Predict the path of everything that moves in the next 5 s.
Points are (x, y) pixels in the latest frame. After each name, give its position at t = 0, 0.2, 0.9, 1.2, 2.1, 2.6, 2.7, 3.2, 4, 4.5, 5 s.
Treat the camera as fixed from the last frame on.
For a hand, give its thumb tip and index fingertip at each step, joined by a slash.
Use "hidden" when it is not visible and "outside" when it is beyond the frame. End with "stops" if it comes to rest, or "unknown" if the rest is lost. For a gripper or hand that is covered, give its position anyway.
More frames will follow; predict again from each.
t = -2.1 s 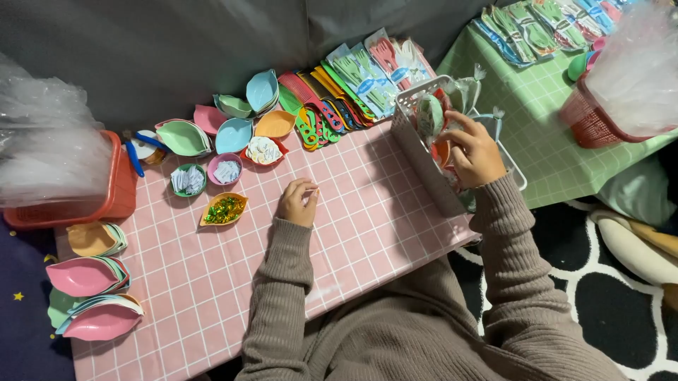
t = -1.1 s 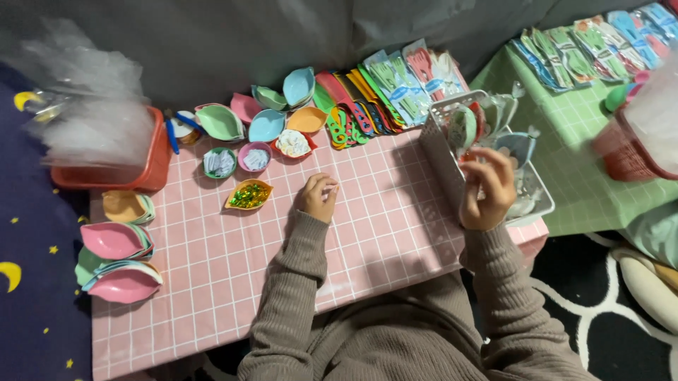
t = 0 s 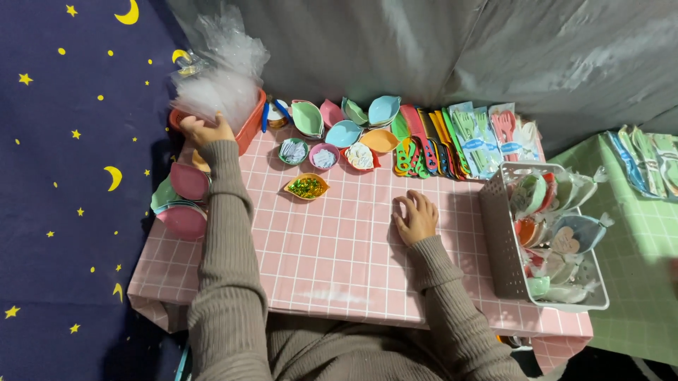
clear plastic bag: hidden hidden (283, 154) (378, 234) (372, 216) (379, 224) stops
left hand: (216, 115)/(193, 116) (199, 119)/(187, 115) (272, 129)/(265, 129) (381, 217)/(374, 211) (361, 190)/(363, 183) (369, 193)/(364, 196) (372, 196)/(367, 199) (363, 193)/(361, 194) (363, 192)/(367, 193) stops
right hand: (394, 216)/(397, 200) (394, 216)/(398, 199) (396, 212)/(395, 200) (394, 201)/(381, 194) (377, 190)/(380, 180) (377, 193)/(380, 192) (380, 191)/(385, 195) (380, 190)/(381, 191) stops

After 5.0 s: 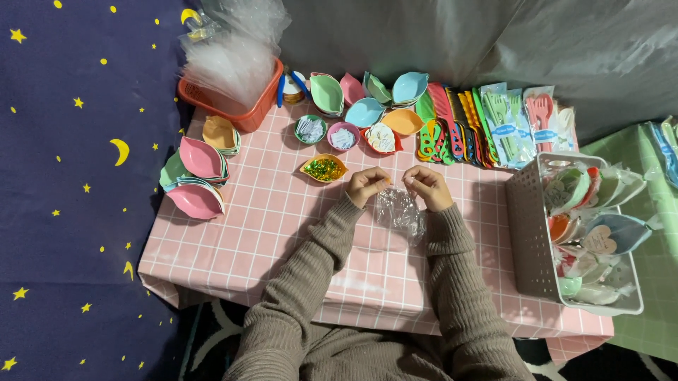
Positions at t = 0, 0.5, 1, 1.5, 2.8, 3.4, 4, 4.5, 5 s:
pink leaf-shaped dish: (195, 201) (195, 201) (195, 201) (195, 201) (199, 198) (299, 170) (380, 158) (375, 166) (368, 166)
left hand: (391, 179)/(393, 181) (387, 177)/(389, 180) (389, 178)/(389, 179) (382, 172)/(381, 162) (180, 189)/(174, 185) (279, 170)/(281, 154) (362, 154)/(363, 144) (359, 158)/(369, 148) (355, 154)/(357, 140)
right hand: (405, 178)/(403, 178) (399, 179)/(398, 178) (403, 177)/(402, 174) (394, 179)/(392, 178) (392, 179)/(391, 179) (392, 180)/(391, 180) (392, 181)/(390, 179) (396, 184)/(394, 184) (389, 190)/(387, 188)

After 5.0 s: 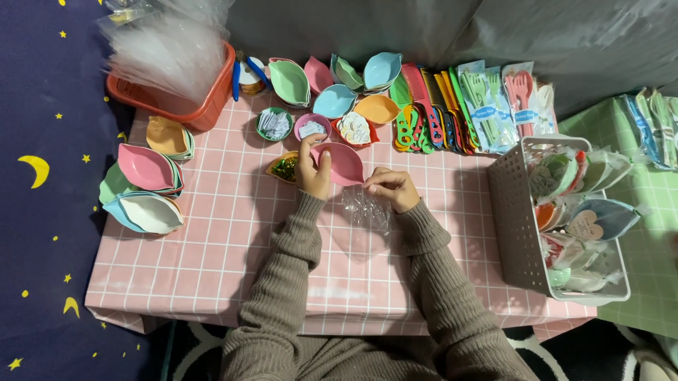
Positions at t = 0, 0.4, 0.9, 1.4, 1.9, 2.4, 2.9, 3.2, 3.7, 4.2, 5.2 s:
clear plastic bag: (366, 212) (362, 217) (371, 214) (374, 210) (371, 207) (356, 207) (340, 188) (343, 191) (342, 186) (345, 188) (374, 203)
pink leaf-shaped dish: (340, 164) (340, 165) (353, 178) (362, 171) (366, 173) (358, 169) (335, 154) (339, 154) (340, 154) (343, 156) (373, 174)
heart-shaped paper tag: hidden hidden hidden hidden hidden hidden hidden hidden (361, 123) (363, 120) (370, 167)
left hand: (324, 152)/(325, 137) (324, 151)/(324, 136) (344, 161)/(350, 150) (361, 183)/(356, 134) (363, 173)/(361, 155) (349, 169)/(346, 152) (322, 151)/(323, 140) (328, 153)/(330, 142) (327, 154)/(327, 143) (330, 158)/(329, 145) (365, 170)/(366, 154)
right hand: (365, 189)/(363, 187) (365, 196)/(367, 166) (368, 188)/(372, 161) (376, 172)/(383, 158) (377, 171)/(377, 153) (391, 161)/(386, 150) (369, 138)/(363, 128) (357, 137)/(356, 121) (363, 122)/(366, 117) (370, 117)/(375, 114) (381, 159)/(383, 159)

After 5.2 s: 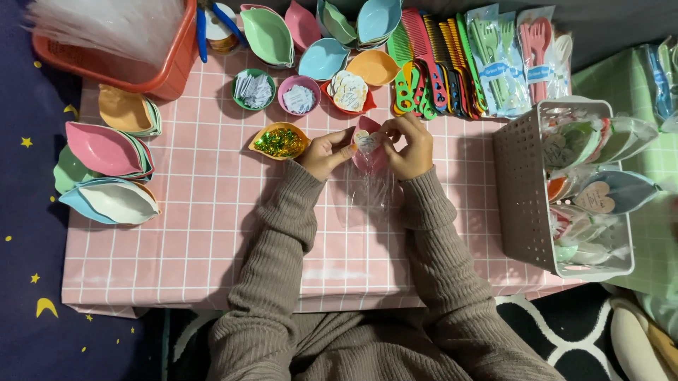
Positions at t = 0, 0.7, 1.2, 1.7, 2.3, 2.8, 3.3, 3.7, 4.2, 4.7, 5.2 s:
clear plastic bag: (372, 182) (363, 183) (362, 182) (363, 186) (364, 178) (354, 181) (353, 187) (360, 172) (361, 171) (359, 174) (360, 177)
pink leaf-shaped dish: (370, 148) (366, 143) (361, 143) (361, 151) (362, 167) (356, 172) (354, 186) (359, 165) (361, 169) (359, 174) (360, 178)
heart-shaped paper tag: (367, 141) (366, 149) (362, 151) (363, 157) (365, 172) (358, 178) (352, 191) (359, 171) (360, 173) (355, 178) (359, 182)
left hand: (361, 145)/(361, 125) (354, 137)/(356, 122) (344, 132)/(346, 111) (347, 137)/(346, 115) (356, 142)/(353, 135) (354, 137)/(351, 135) (357, 138)/(354, 135) (350, 135)/(353, 132) (362, 143)/(359, 135) (353, 143)/(350, 141) (366, 152)/(367, 145)
right hand: (378, 131)/(382, 132) (378, 142)/(373, 115) (377, 143)/(380, 132) (377, 144)/(376, 133) (376, 138)/(375, 137) (372, 152)/(367, 147) (363, 156)/(363, 159) (380, 134)/(375, 142) (376, 140)/(375, 151) (375, 139)/(372, 144) (370, 142)/(370, 147)

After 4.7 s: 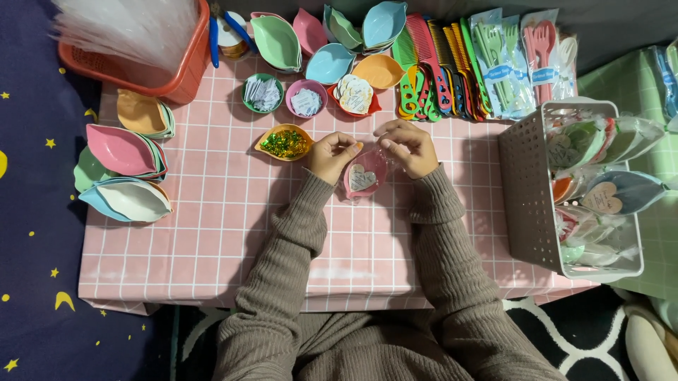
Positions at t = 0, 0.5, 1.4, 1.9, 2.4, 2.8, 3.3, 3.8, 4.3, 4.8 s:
left hand: (359, 145)/(357, 143) (371, 153)/(372, 147) (345, 130)/(345, 127) (359, 136)/(358, 133) (359, 141)/(358, 138) (363, 144)/(364, 139) (358, 139)/(357, 132) (362, 141)/(364, 141) (357, 135)/(356, 132) (361, 139)/(358, 135)
right hand: (380, 140)/(378, 145) (376, 143)/(376, 148) (365, 141)/(364, 138) (372, 132)/(360, 137) (368, 134)/(357, 137) (368, 138)/(359, 143) (363, 142)/(358, 139) (371, 139)/(367, 143) stops

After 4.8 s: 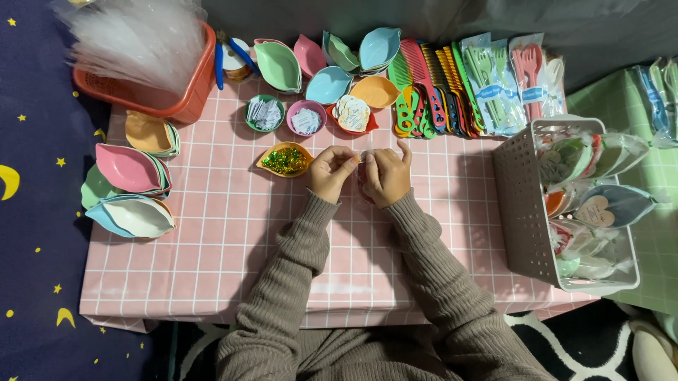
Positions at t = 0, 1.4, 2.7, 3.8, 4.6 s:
clear plastic bag: (361, 178) (357, 174) (376, 151) (375, 152) (376, 182)
pink leaf-shaped dish: (362, 184) (358, 185) hidden hidden (376, 184)
left hand: (359, 156)/(355, 153) (366, 160)/(364, 146) (277, 159)/(277, 153) (282, 153)/(284, 151) (343, 161)/(352, 164)
right hand: (369, 157)/(366, 160) (357, 167)/(358, 162) (375, 155)/(374, 163) (375, 156)/(373, 159) (381, 154)/(366, 153)

